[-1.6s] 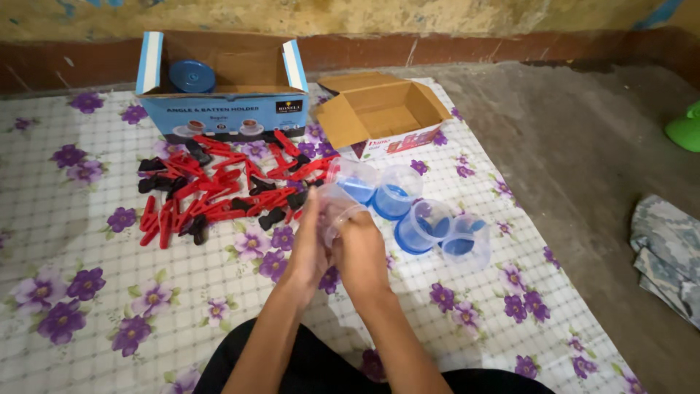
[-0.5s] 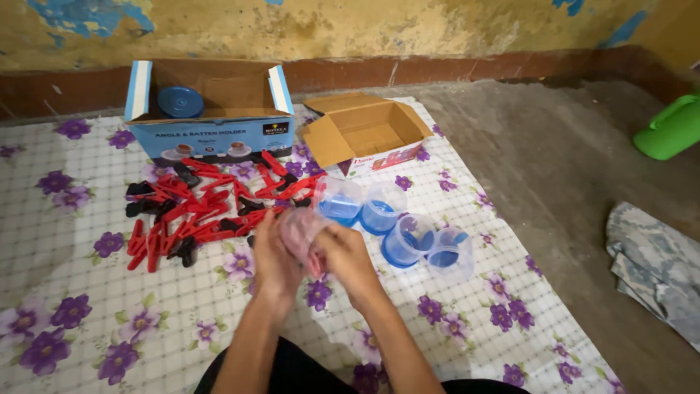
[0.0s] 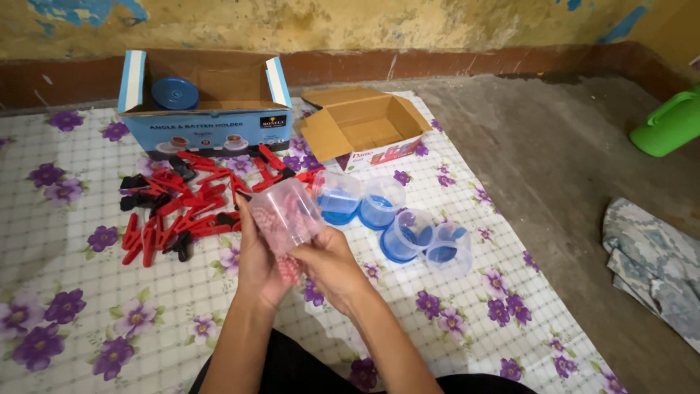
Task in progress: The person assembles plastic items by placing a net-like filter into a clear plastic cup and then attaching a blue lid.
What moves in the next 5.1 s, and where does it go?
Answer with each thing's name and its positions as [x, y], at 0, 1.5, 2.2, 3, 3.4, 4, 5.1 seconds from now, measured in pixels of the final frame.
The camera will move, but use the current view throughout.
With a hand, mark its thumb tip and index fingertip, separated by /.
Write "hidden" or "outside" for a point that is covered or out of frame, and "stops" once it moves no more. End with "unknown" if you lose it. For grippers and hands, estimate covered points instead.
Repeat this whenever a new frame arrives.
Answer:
clear plastic cup: [285, 217] [310, 224] [297, 218] [318, 215] [304, 229] [313, 210] [311, 234]
red and white checked cloth: [288, 227] [307, 226] [295, 231] [321, 225] [320, 224] [317, 222] hidden
left hand: [235, 198]/[297, 185] [275, 208]/[304, 214] [246, 210]/[303, 193] [282, 204]/[306, 192] [286, 206]/[302, 213] [291, 211]/[311, 198] [307, 216]/[321, 233]
right hand: [291, 249]/[281, 225] [314, 246]/[308, 222] [303, 240]/[291, 213] [332, 220]/[314, 213] [312, 260]/[298, 245] [327, 219]/[318, 203] [321, 256]/[315, 246]

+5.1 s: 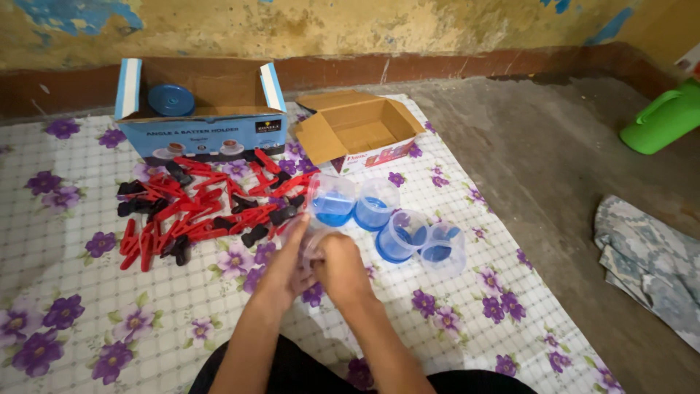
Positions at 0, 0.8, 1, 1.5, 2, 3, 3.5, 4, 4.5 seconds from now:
clear plastic cup: [308, 239] [312, 234] [312, 231] [303, 215] [318, 227] [316, 217] [313, 235] [301, 223] [307, 231]
red and white checked cloth: hidden hidden hidden [303, 228] [315, 228] [320, 228] [316, 229] [312, 231] [304, 229]
left hand: [304, 221]/[318, 237] [294, 214]/[309, 215] [290, 215]/[308, 218] [269, 205]/[297, 198] [277, 213]/[306, 221] [278, 214]/[300, 199] [306, 218]/[317, 233] [262, 210]/[296, 190] [284, 209]/[304, 226]
right hand: [318, 259]/[312, 250] [317, 252]/[303, 232] [321, 253]/[308, 230] [313, 230]/[299, 221] [318, 245]/[313, 233] [324, 220]/[308, 215] [326, 248]/[309, 230] [329, 221]/[305, 211] [306, 246]/[299, 221]

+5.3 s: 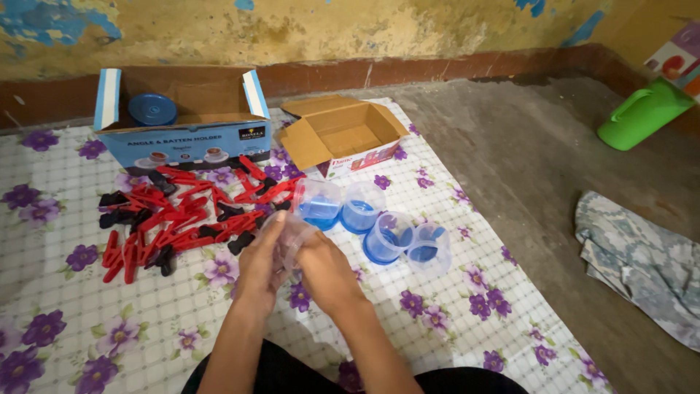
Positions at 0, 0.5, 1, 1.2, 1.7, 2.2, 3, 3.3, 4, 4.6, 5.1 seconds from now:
clear plastic cup: [287, 238] [277, 233] [271, 235] [276, 240] [297, 245] [301, 248] [304, 254] [321, 251] [264, 243] [290, 247] [297, 245]
red and white checked cloth: [289, 241] [308, 240] [292, 231] [291, 239] [310, 236] [315, 230] [311, 230] [333, 230] [256, 239] [302, 239] [307, 228]
left hand: [278, 220]/[288, 225] [267, 216]/[277, 216] [269, 217]/[280, 217] [266, 220]/[284, 220] [295, 223]/[282, 218] [305, 235]/[297, 227] [289, 227]/[293, 217] [333, 246]/[313, 220] [244, 225]/[266, 206] [281, 229]/[277, 223] [286, 226]/[284, 223]
right hand: [306, 262]/[284, 241] [322, 210]/[294, 216] [300, 237]/[299, 213] [298, 244]/[304, 243] [323, 217]/[308, 238] [331, 216]/[319, 233] [311, 222]/[308, 238] [344, 220]/[323, 227] [252, 267]/[264, 241] [313, 219]/[298, 227] [324, 214]/[312, 228]

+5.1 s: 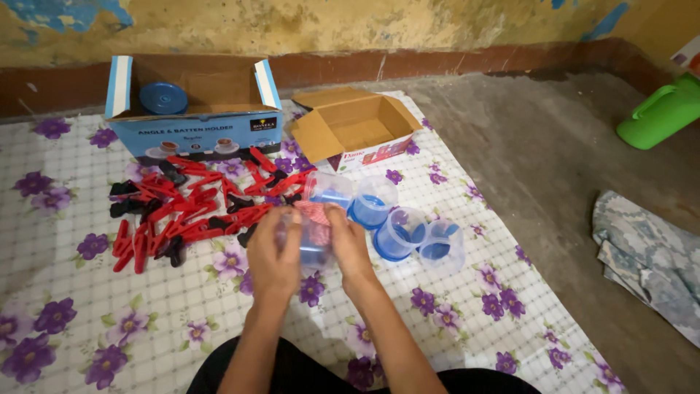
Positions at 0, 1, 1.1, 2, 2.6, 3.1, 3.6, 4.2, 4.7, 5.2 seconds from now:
clear plastic cup: [306, 238] [325, 241] [330, 238] [290, 236] [321, 237] [295, 245] [327, 251] [295, 245] [333, 240] [290, 235]
red and white checked cloth: [315, 221] [339, 225] [349, 222] [291, 229] [339, 235] [300, 242] [341, 248] [301, 240] [352, 233] [284, 240]
left hand: [295, 218]/[293, 215] [324, 227]/[315, 208] [335, 237]/[321, 208] [267, 217]/[296, 238] [324, 231]/[302, 212] [282, 220]/[310, 239] [330, 239]/[316, 225] [279, 229]/[303, 246] [343, 245]/[325, 212] [266, 225]/[291, 227]
right hand: [333, 207]/[320, 220] [349, 209]/[334, 216] [359, 213]/[335, 214] [294, 248]/[313, 242] [350, 207]/[335, 222] [287, 228]/[311, 234] [349, 223]/[337, 236] [300, 222]/[311, 236] [358, 215]/[346, 223] [263, 248]/[280, 232]

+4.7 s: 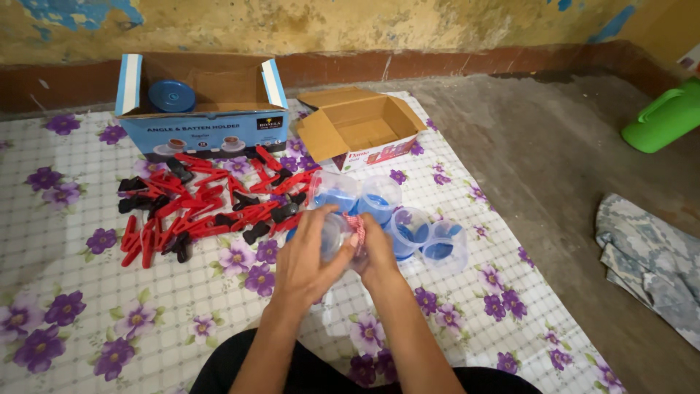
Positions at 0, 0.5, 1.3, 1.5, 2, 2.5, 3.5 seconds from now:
clear plastic cup: [339, 239] [295, 233] [292, 234] [299, 226] [320, 237] [297, 228] [312, 240]
red and white checked cloth: [357, 232] [291, 238] [300, 233] [292, 232] [332, 226] [288, 233] [316, 224]
left hand: [349, 244]/[331, 211] [272, 222]/[297, 225] [282, 212]/[301, 222] [287, 214]/[314, 222] [325, 222]/[313, 211] [283, 216]/[303, 226] [294, 217]/[302, 219]
right hand: [363, 215]/[351, 222] [270, 245]/[287, 229] [290, 231]/[301, 226] [279, 236]/[292, 220] [341, 211]/[330, 216] [275, 237]/[299, 222] [331, 197]/[329, 219]

